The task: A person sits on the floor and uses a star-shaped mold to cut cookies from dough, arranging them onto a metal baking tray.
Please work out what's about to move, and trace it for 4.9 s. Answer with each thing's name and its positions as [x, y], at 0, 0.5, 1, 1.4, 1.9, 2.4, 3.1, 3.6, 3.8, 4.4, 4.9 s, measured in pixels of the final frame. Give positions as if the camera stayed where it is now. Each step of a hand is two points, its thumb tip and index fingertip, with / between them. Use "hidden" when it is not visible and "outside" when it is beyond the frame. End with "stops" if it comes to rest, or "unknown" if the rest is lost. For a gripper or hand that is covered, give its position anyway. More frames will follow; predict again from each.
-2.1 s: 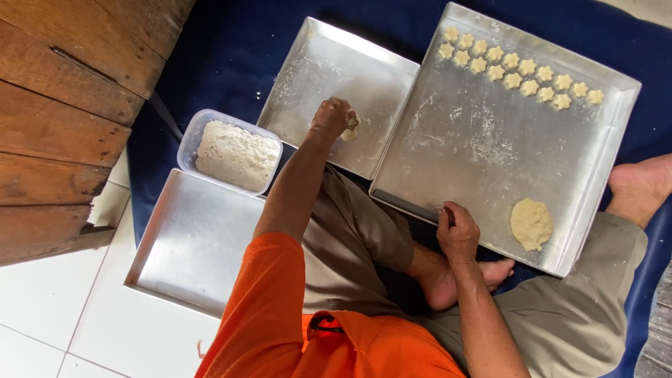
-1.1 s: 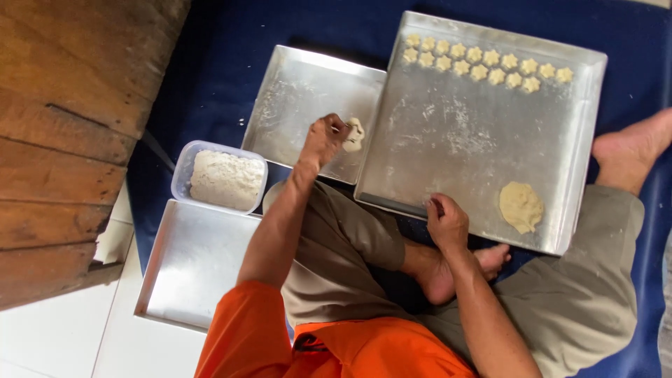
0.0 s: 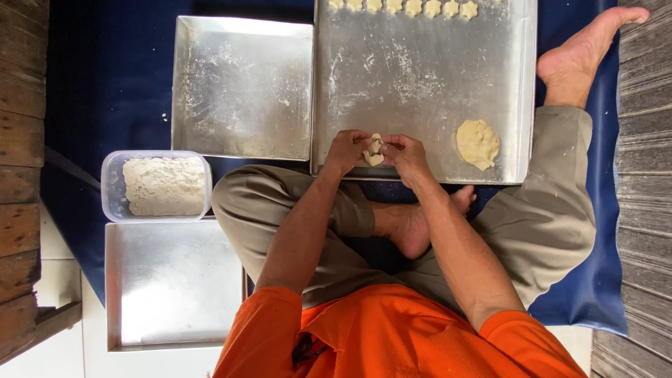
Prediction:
left hand: [368, 141]/[368, 137] [366, 140]/[367, 136] [361, 137]/[365, 127] [364, 139]/[369, 132] [361, 147]/[365, 148] [345, 160]/[345, 163] [348, 142]/[351, 136] [364, 143]/[365, 139] [367, 144]/[368, 140] [367, 138]/[368, 136] [365, 134]/[369, 135]
right hand: [383, 146]/[383, 140] [381, 147]/[383, 138] [381, 146]/[381, 136] [379, 151]/[377, 144] [375, 153]/[379, 136] [366, 156]/[373, 134] [367, 153]/[372, 137] [371, 150]/[375, 136] [375, 146]/[372, 140] [375, 142]/[377, 129] [372, 152]/[377, 128]

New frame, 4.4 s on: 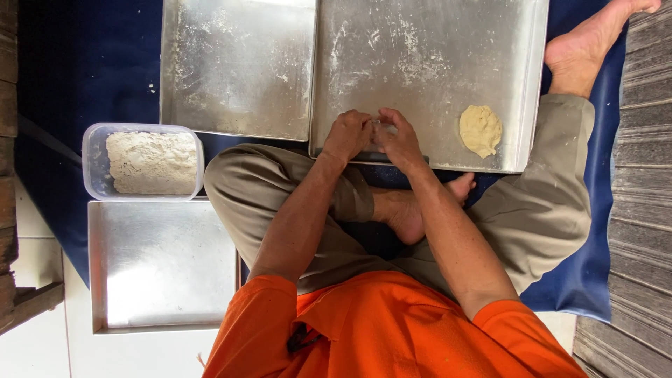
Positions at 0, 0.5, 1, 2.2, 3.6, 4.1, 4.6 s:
metal star-shaped cookie cutter: [376, 125] [377, 124] [367, 112] [374, 100] [385, 101] [383, 102] [377, 111]
dough piece for a star cookie: [376, 125] [378, 124] [392, 119] [414, 100] outside outside outside
left hand: [368, 122]/[369, 120] [368, 118]/[370, 119] [359, 107]/[365, 110] [367, 90]/[372, 91] [381, 93]/[381, 92] [381, 93]/[381, 93] [364, 62]/[363, 62]
right hand: [377, 127]/[380, 112] [374, 136]/[380, 111] [399, 125]/[400, 105] [422, 105]/[421, 96] outside outside [491, 37]/[495, 24]

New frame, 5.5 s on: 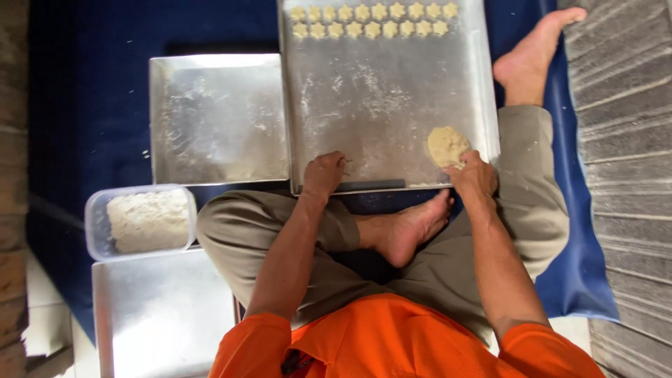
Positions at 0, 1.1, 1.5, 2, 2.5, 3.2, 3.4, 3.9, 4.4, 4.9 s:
small round piece of dough: hidden [460, 164] [453, 165] [454, 160] [453, 165] [471, 177] [472, 180] [378, 166] [347, 166] [358, 181]
left hand: [342, 162]/[341, 158] [331, 170]/[331, 167] [340, 179]/[334, 168] [332, 174]/[333, 167] [336, 169]/[337, 164] [439, 180]/[434, 154] [426, 178]/[435, 149] [382, 173]/[378, 153] [341, 166]/[346, 157] [356, 182]/[362, 175]
right hand: [447, 168]/[464, 160] [457, 164]/[453, 157] [447, 170]/[448, 155] [455, 165]/[454, 155] [446, 171]/[457, 162] [467, 180]/[469, 175] [477, 183]/[475, 174] [387, 170]/[382, 161] [357, 169]/[360, 161] [366, 175]/[368, 174]

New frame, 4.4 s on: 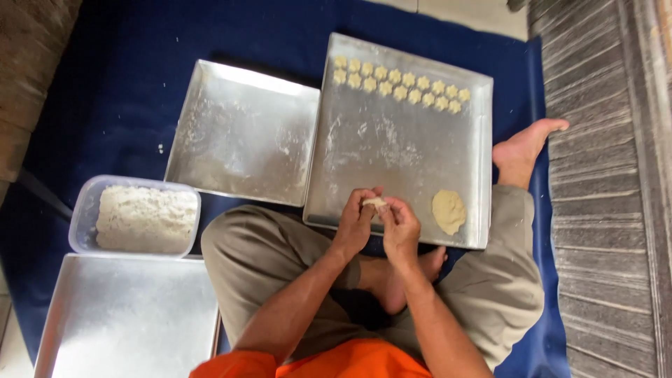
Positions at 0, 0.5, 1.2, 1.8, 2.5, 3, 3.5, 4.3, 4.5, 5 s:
small round piece of dough: [374, 203] [383, 218] [395, 224] [392, 217] [385, 219] [387, 221] [390, 216] [383, 211] [384, 208] [385, 214]
left hand: [369, 202]/[375, 195] [381, 219]/[386, 213] [388, 225]/[390, 216] [387, 219]/[382, 205] [378, 215]/[383, 211] [384, 219]/[386, 210] [384, 219]/[383, 212] [382, 215]/[383, 212] [380, 208]/[383, 204] [386, 213]/[382, 206]
right hand: [382, 208]/[385, 201] [393, 215]/[394, 213] [412, 226]/[407, 220] [399, 226]/[397, 210] [398, 211]/[402, 209] [394, 223]/[392, 212] [388, 225]/[395, 206] [396, 212]/[394, 209] [397, 203]/[390, 203] [392, 212]/[385, 204]

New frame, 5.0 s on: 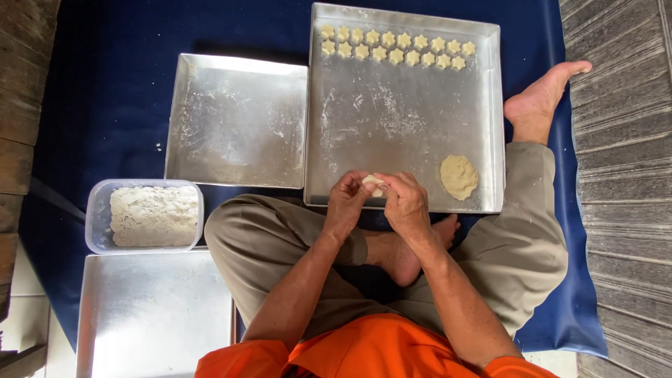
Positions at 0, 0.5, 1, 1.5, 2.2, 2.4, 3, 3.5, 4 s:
left hand: [375, 183]/[371, 176] [361, 177]/[368, 175] stops
right hand: [380, 180]/[373, 173] [372, 183]/[374, 167] [379, 179]/[379, 174] [376, 178]/[375, 168] [385, 171]/[379, 172] [372, 178]/[376, 167] [372, 183]/[369, 174] [376, 181]/[372, 179] [369, 188]/[369, 172]

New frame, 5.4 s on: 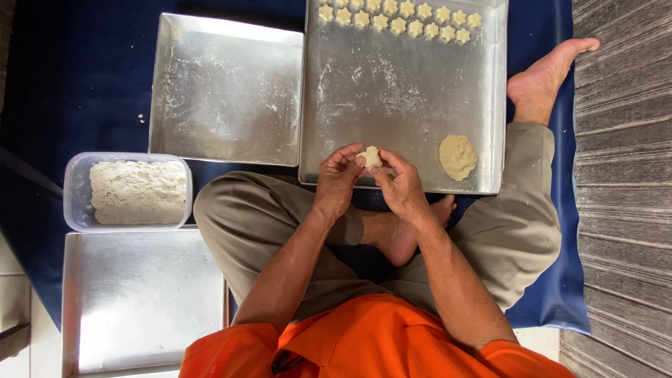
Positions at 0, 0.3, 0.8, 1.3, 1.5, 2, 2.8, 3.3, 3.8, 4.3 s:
left hand: [363, 157]/[362, 146] [362, 157]/[364, 157] [359, 156]/[365, 151] [374, 161]/[375, 157] [361, 157]/[367, 157] [370, 162]/[369, 156] [373, 163]/[370, 156] [364, 155]/[369, 161] [368, 159]/[365, 154] [348, 150]/[360, 151]
right hand: [372, 165]/[373, 151] [380, 167]/[380, 160] [384, 156]/[386, 152] [374, 168]/[376, 149] [378, 164]/[384, 152] [370, 169]/[371, 147] [387, 153]/[380, 149] [370, 171]/[379, 151] [376, 165]/[375, 157] [379, 167]/[373, 159]

